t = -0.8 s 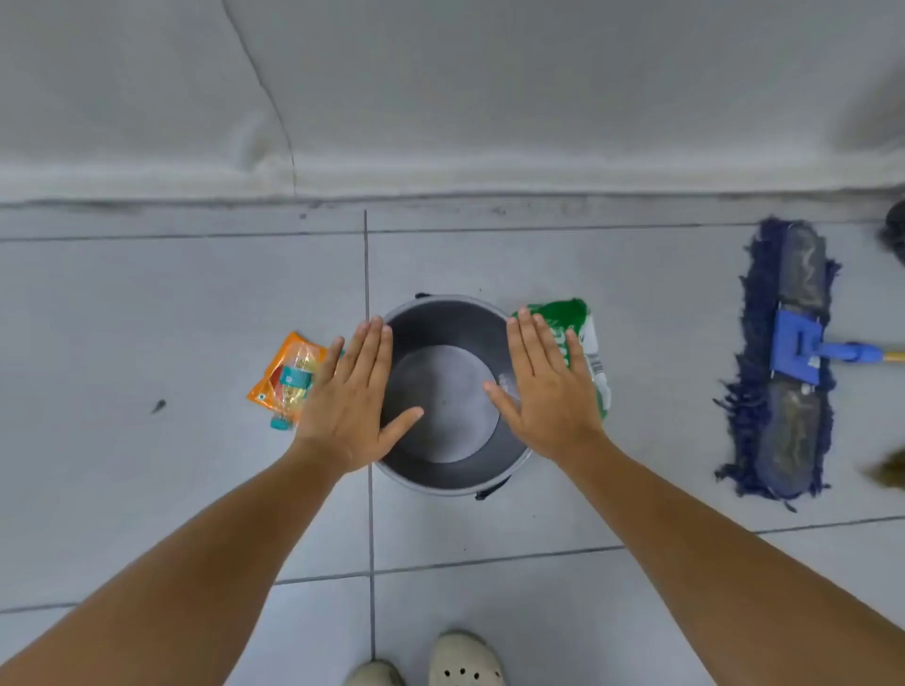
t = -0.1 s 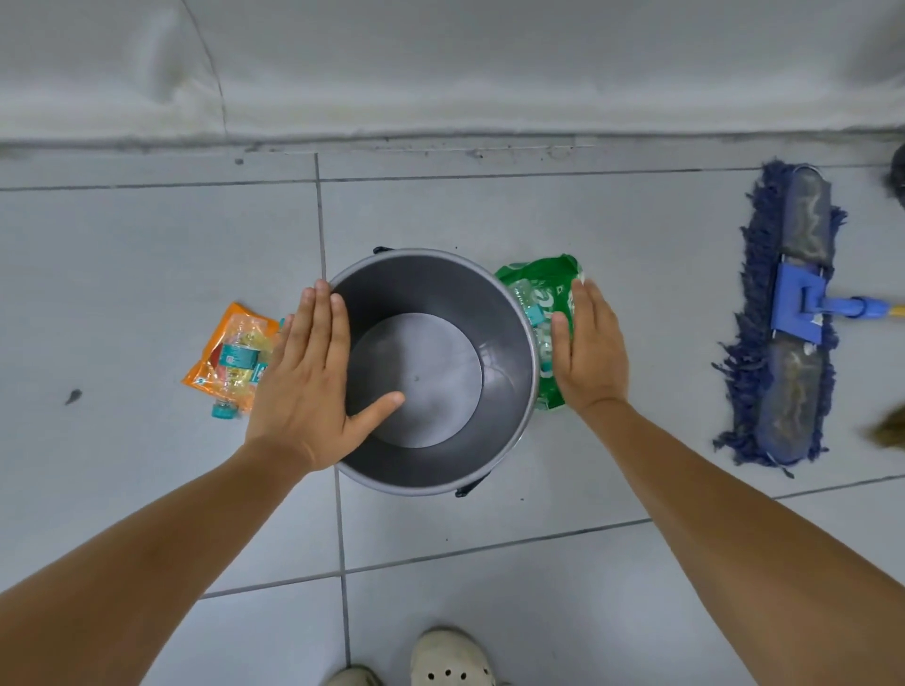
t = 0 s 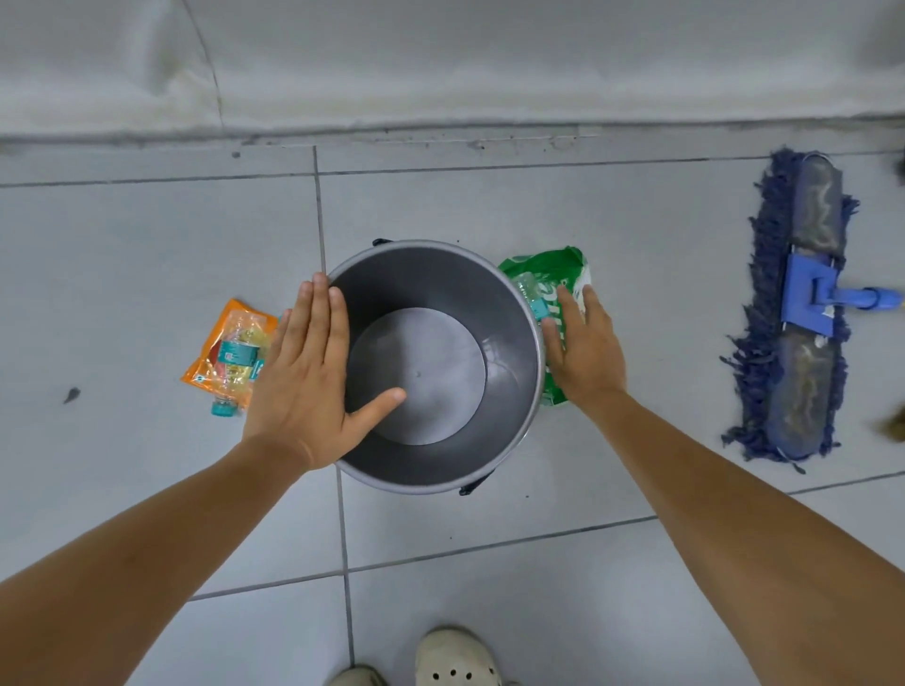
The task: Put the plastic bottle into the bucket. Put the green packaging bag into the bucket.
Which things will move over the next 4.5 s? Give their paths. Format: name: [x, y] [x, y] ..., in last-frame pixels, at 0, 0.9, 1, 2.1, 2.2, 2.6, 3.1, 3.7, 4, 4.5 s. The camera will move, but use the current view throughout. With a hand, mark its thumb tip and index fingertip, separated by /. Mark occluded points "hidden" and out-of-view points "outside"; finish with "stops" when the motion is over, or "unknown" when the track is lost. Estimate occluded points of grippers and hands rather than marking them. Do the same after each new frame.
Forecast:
clear plastic bottle with teal label: [536, 308] [590, 312] [622, 301] [441, 384] [441, 384] [441, 384] [441, 384] hidden hidden hidden
green Sprite packaging bag: [554, 318] [554, 318] [554, 318] [554, 318] [556, 320] [562, 348] [603, 335] [425, 318] [415, 349] [408, 355]
left hand: [398, 382]/[335, 289] [401, 383]/[337, 289] [401, 384]/[337, 290] [403, 391]/[338, 290] [403, 391]/[338, 291] [404, 390]/[340, 293] [408, 394]/[341, 292] [408, 413]/[329, 293] [409, 411]/[331, 290] [378, 359]/[317, 282]
right hand: [547, 319]/[563, 291] [565, 346]/[566, 323] [592, 344]/[594, 317] [520, 360]/[545, 304] [521, 368]/[544, 315] [514, 383]/[540, 343] [585, 382]/[598, 351] [408, 386]/[425, 328] [403, 407]/[423, 375] [433, 356]/[470, 281]

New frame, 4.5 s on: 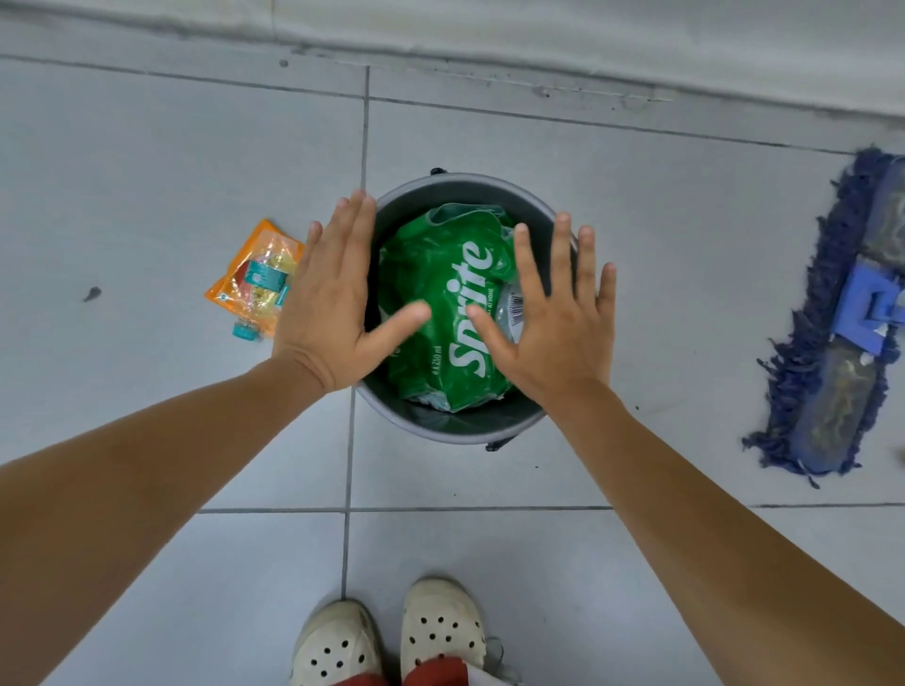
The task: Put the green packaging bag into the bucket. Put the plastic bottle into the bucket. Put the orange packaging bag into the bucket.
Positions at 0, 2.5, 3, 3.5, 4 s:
clear plastic bottle with teal label: hidden [274, 288] [434, 341] [397, 361] [397, 361]
orange packaging bag: [259, 276] [259, 276] [259, 276] [259, 276] [268, 304]
left hand: [425, 293]/[367, 202] [296, 297]/[308, 293] [341, 335]/[344, 293] [293, 322]/[259, 261] [303, 352]/[278, 315]
right hand: [477, 303]/[528, 228] [506, 280]/[545, 223] stops

